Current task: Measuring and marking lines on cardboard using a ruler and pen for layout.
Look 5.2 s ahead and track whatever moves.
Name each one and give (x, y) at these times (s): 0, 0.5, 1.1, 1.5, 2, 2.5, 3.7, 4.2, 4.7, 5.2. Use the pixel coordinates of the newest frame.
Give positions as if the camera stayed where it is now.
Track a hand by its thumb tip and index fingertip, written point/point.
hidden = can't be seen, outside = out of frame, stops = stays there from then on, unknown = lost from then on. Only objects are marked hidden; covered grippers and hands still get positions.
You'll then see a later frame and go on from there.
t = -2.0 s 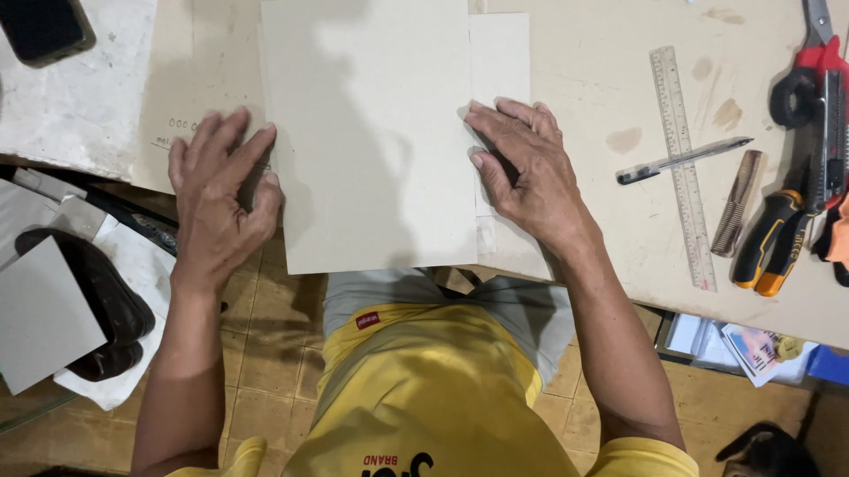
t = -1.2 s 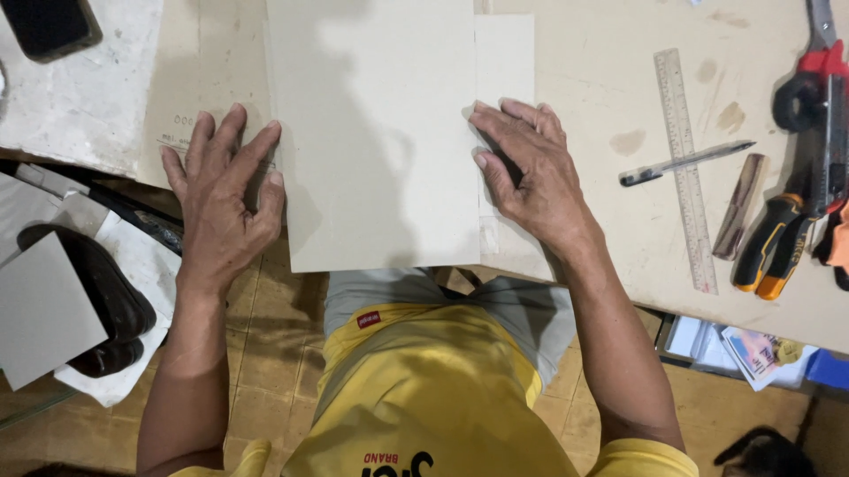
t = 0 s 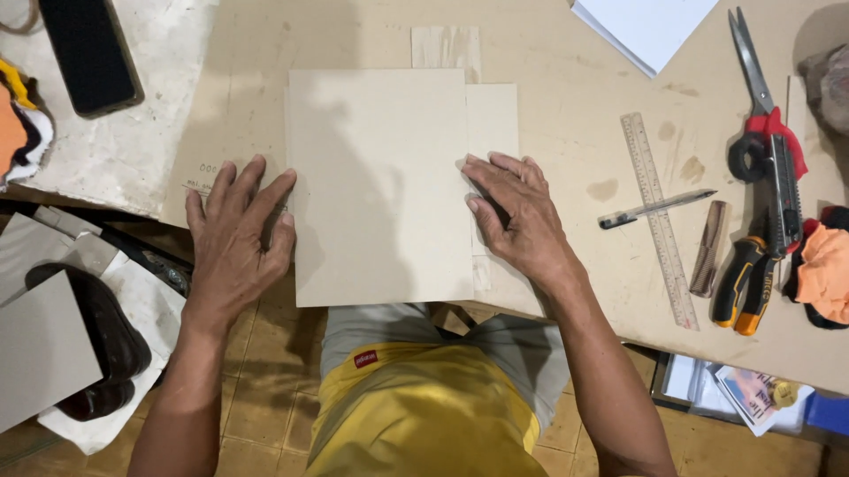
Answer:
left hand: (287, 221)/(294, 178) (286, 220)/(292, 178) (287, 225)/(293, 177) (288, 220)/(287, 186) (280, 195)/(286, 171) (283, 191)/(292, 171) (283, 213)/(290, 173) (285, 228)/(294, 173) stops

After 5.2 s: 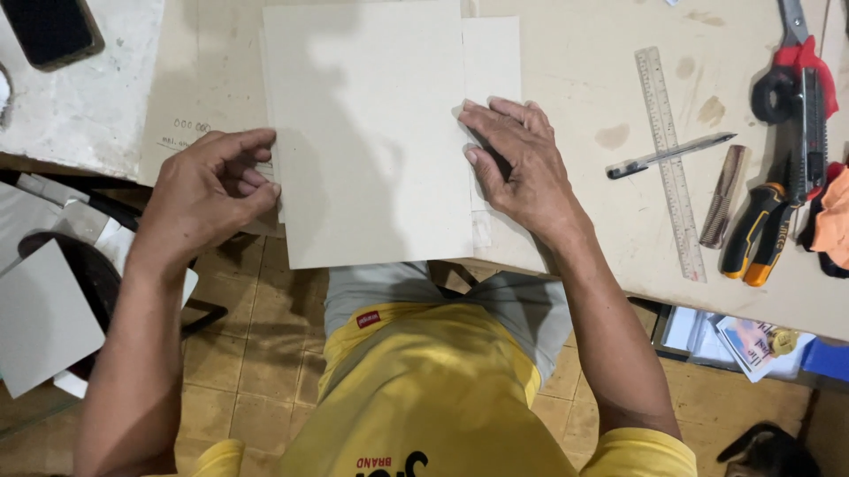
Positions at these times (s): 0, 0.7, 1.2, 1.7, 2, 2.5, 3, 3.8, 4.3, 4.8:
left hand: (270, 188)/(275, 135) (275, 204)/(266, 184) (279, 205)/(268, 184) (278, 207)/(268, 185) (276, 208)/(267, 176) (280, 208)/(278, 178) (255, 101)/(251, 82) (266, 70)/(265, 52) (258, 67)/(262, 43) (257, 63)/(272, 46)

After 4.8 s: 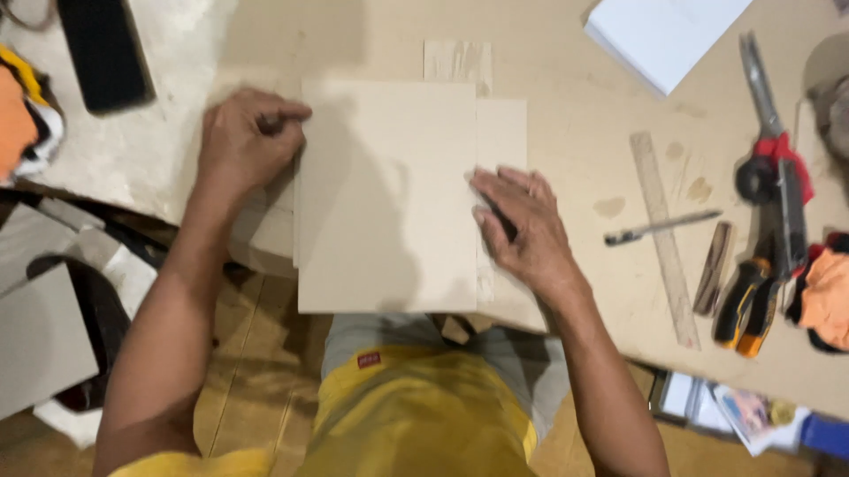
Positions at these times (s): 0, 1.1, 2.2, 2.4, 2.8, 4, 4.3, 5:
left hand: (290, 122)/(305, 108) (293, 256)/(298, 242) (295, 257)/(297, 238) (296, 259)/(298, 237) (295, 257)/(294, 237) (296, 257)/(294, 240) (294, 255)/(297, 234) (320, 181)/(298, 158)

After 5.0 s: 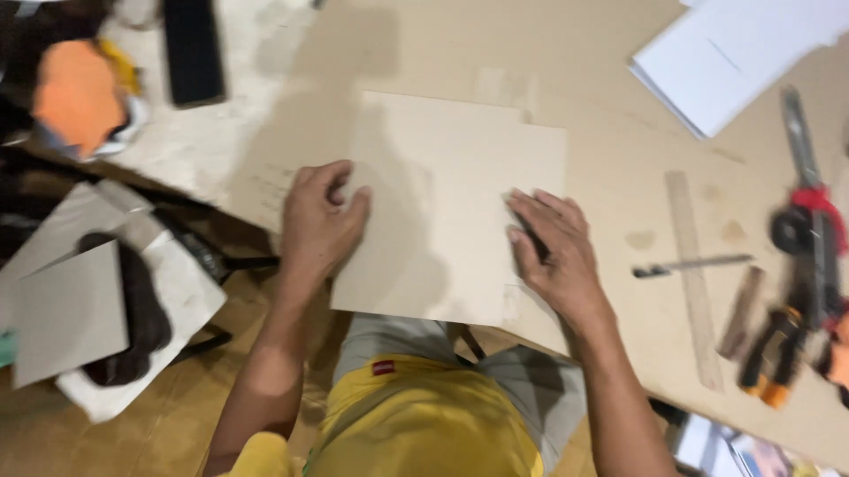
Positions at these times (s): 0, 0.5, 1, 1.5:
left hand: (365, 192)/(347, 169) (352, 187)/(347, 170) stops

